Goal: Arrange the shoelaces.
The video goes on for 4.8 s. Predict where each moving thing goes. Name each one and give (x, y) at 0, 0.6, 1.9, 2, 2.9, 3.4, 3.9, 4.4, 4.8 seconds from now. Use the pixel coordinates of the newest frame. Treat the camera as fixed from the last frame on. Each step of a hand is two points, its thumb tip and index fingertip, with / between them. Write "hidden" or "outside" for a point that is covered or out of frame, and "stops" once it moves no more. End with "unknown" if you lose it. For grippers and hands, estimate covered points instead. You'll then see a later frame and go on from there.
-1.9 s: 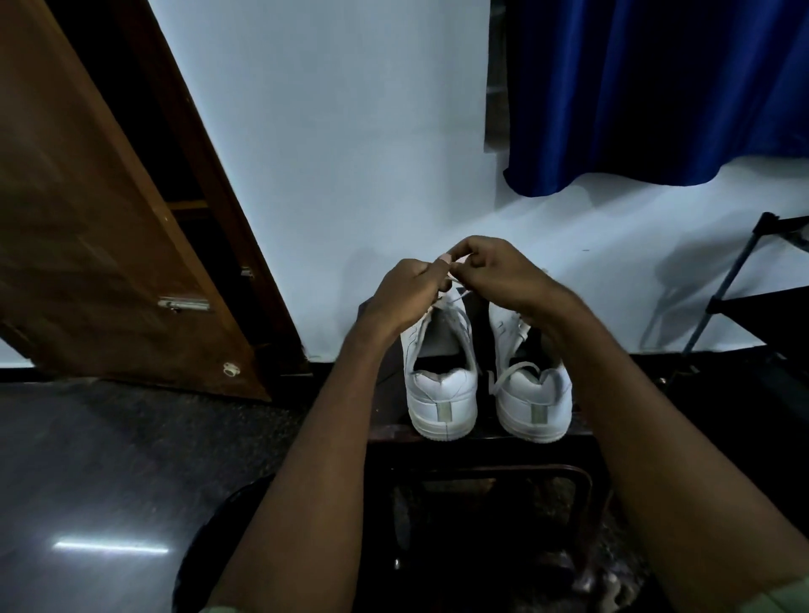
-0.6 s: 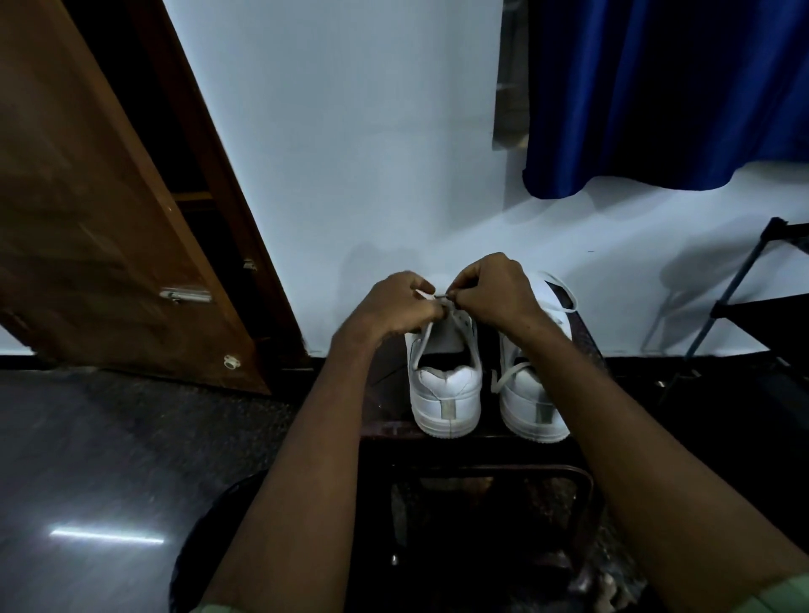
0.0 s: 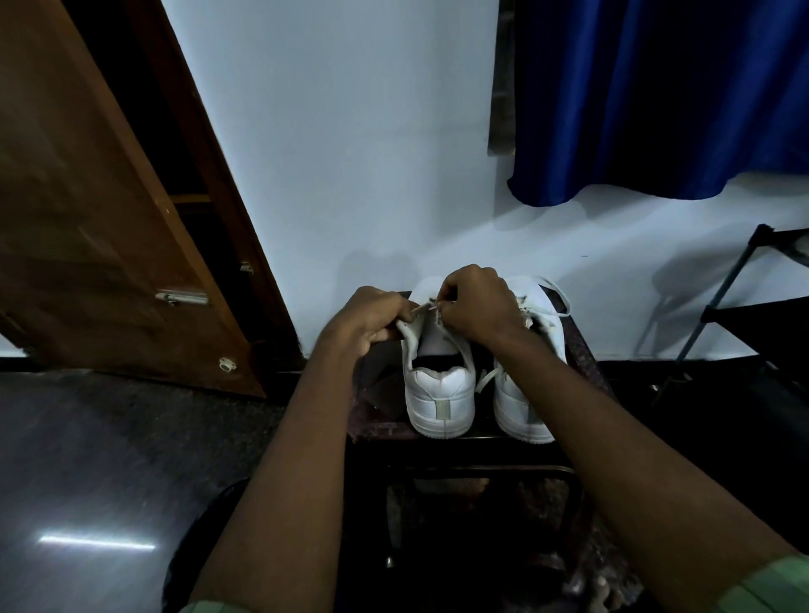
left hand: (405, 320)/(414, 313) (412, 310)/(417, 308) (391, 255)/(381, 271) (411, 292)/(393, 291) (419, 298)/(406, 319) (391, 254)/(383, 285) (416, 292)/(405, 306) (403, 287)/(413, 309) (397, 287)/(396, 316)
right hand: (447, 309)/(440, 308) (439, 311)/(432, 311) (426, 312)/(429, 293) (427, 311)/(430, 294) (441, 272)/(447, 275) (433, 308)/(445, 292) (450, 307)/(456, 312) (436, 294)/(452, 314) (454, 313)/(458, 313)

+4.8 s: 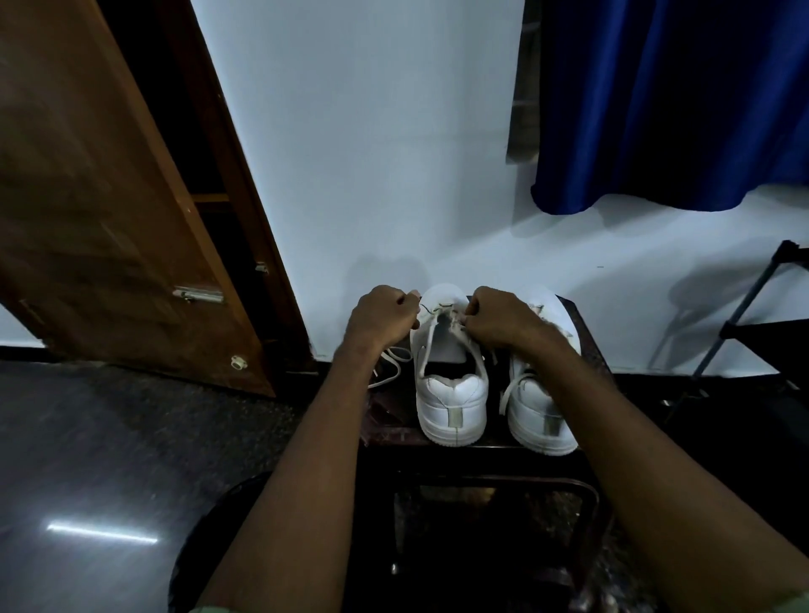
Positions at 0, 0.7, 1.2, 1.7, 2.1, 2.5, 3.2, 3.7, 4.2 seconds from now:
white shoelace: (444, 311) (477, 282) (462, 296) (467, 303) (461, 295) (462, 309) (443, 298) (450, 308) (441, 312)
left hand: (413, 292)/(411, 322) (479, 268)/(470, 286) (447, 255)/(447, 246) (450, 261)/(443, 259) (453, 274)/(454, 272) (429, 284)/(436, 278) (429, 282)/(428, 276) (447, 316)/(432, 322) (416, 325)/(422, 320)
right hand: (469, 320)/(473, 320) (479, 259)/(455, 243) (491, 283)/(499, 253) (520, 251)/(508, 256) (471, 289)/(456, 291) (546, 274)/(535, 284) (462, 293)/(446, 298) (463, 302)/(458, 306) (455, 314)/(448, 311)

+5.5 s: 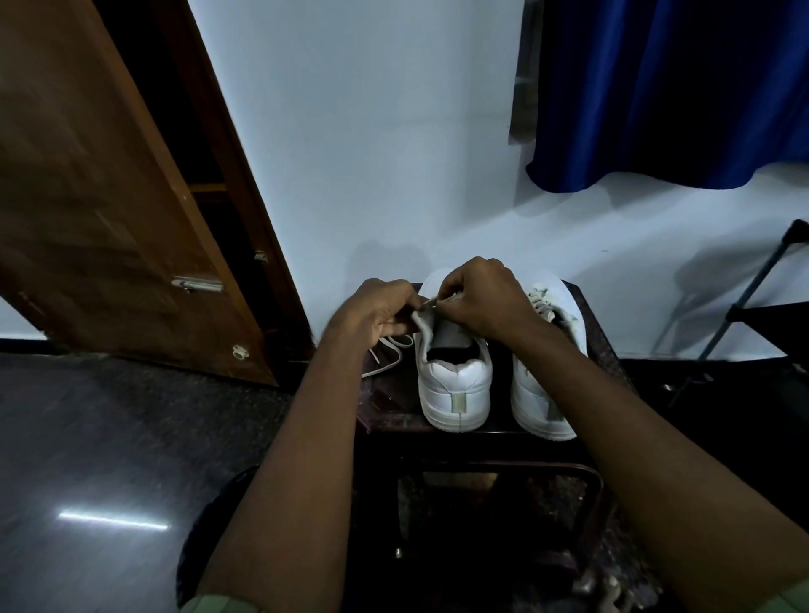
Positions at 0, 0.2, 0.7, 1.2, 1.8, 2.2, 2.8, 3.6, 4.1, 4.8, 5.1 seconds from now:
white shoelace: (430, 305) (424, 303) (426, 295) (446, 287) (449, 286) (440, 289) (437, 298) (429, 305) (441, 293) (441, 288) (454, 294)
left hand: (419, 309)/(422, 302) (417, 313)/(422, 307) (385, 265)/(393, 256) (426, 264)/(406, 299) (427, 268)/(403, 301) (422, 277)/(404, 295) (431, 256)/(419, 281) (416, 314)/(419, 300) (424, 238)/(428, 273) (436, 253)/(435, 280) (434, 253)/(432, 282)
right hand: (438, 304)/(437, 304) (436, 301)/(433, 303) (440, 308)/(438, 303) (461, 268)/(451, 255) (460, 246)/(481, 278) (452, 275)/(458, 281) (440, 301)/(459, 290) (450, 299)/(460, 297) (452, 265)/(445, 272) (443, 273)/(436, 274) (496, 249)/(487, 235)

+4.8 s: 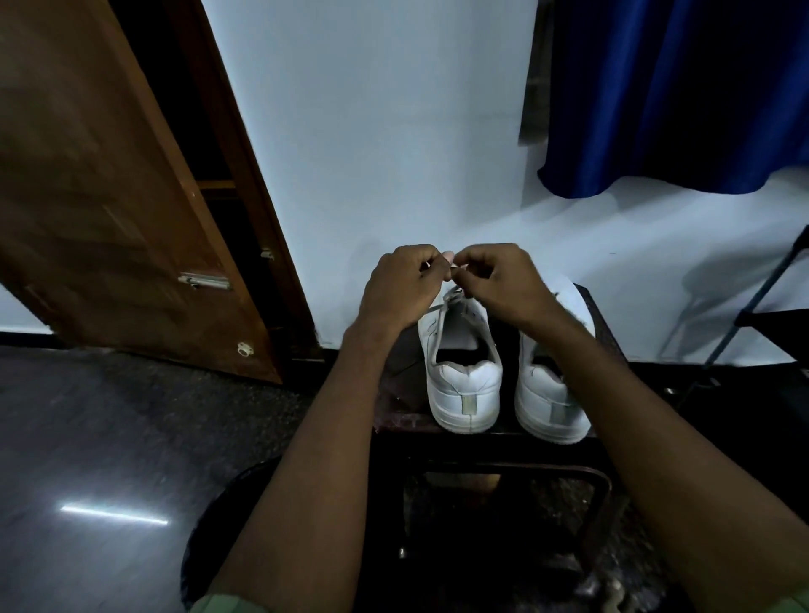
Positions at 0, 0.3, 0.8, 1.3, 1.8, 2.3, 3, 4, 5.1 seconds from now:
white shoelace: (451, 288) (464, 294) (464, 298) (464, 298) (461, 298) (459, 286) (472, 293) (470, 287) (467, 294)
left hand: (446, 253)/(445, 281) (444, 253)/(442, 282) (446, 253)/(445, 283) (447, 252)/(444, 283) (449, 266)/(450, 293) (457, 279)/(455, 285) (470, 295)/(472, 280) (442, 251)/(445, 259) (450, 240)/(449, 229)
right hand: (453, 273)/(446, 274) (507, 250)/(498, 236) (497, 250)/(492, 240) (499, 249)/(499, 241) (489, 262)/(496, 245) (468, 296)/(487, 304) (488, 310)/(485, 303) (527, 247)/(514, 248) (527, 243)/(535, 245)

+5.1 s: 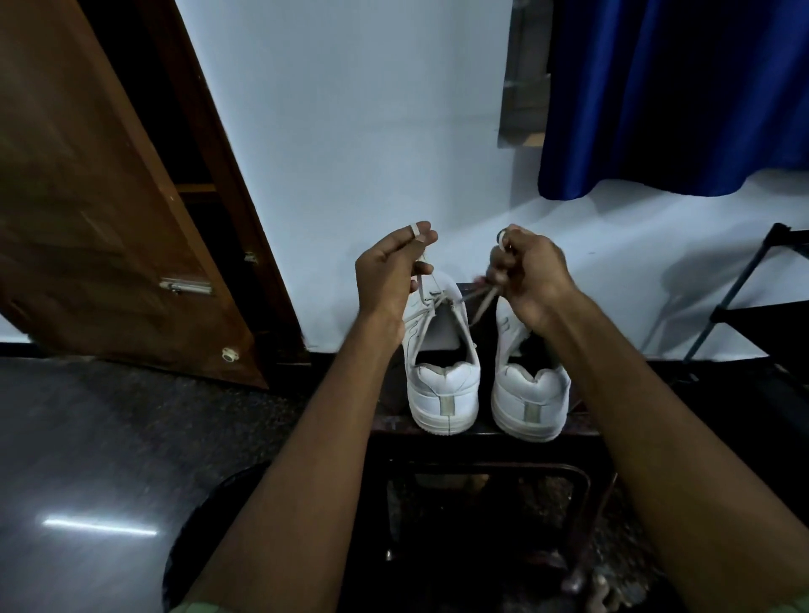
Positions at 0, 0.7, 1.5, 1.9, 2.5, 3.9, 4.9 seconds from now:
left hand: (427, 243)/(426, 232) (444, 299)/(439, 290) (430, 299)/(409, 323) (439, 300)/(442, 304) (432, 297)/(419, 324) (434, 254)/(433, 287) (429, 252)/(438, 268)
right hand: (503, 244)/(510, 246) (476, 251)/(474, 263) (493, 288)/(487, 297) (465, 306)/(461, 300) (473, 306)/(466, 307) (439, 271)/(435, 269) (472, 283)/(487, 252)

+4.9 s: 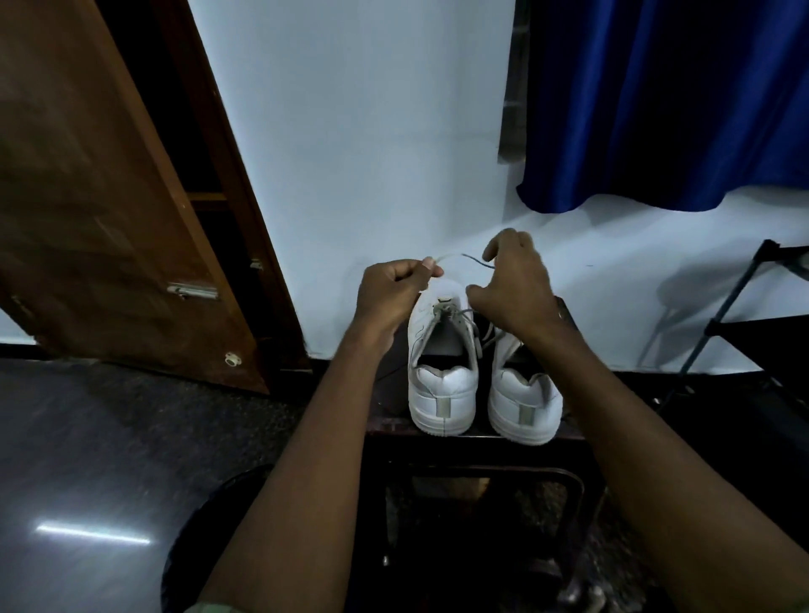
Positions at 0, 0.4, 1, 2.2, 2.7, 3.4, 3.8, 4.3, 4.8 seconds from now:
white shoelace: (450, 297) (449, 299) (465, 300) (457, 308) (451, 304) (469, 312) (470, 311) (459, 313) (461, 319)
left hand: (430, 261)/(438, 276) (436, 301)/(443, 293) (460, 312)/(464, 302) (444, 291)/(441, 284) (431, 248)/(425, 231) (465, 301)/(449, 285) (442, 327)/(444, 267) (427, 312)/(426, 281) (437, 297)/(438, 301)
right hand: (471, 292)/(485, 262) (472, 317)/(478, 321) (483, 328)/(484, 323) (491, 289)/(486, 296) (480, 320)/(482, 326) (472, 316)/(486, 316) (520, 255)/(526, 256) (482, 320)/(487, 323) (482, 312)/(475, 319)

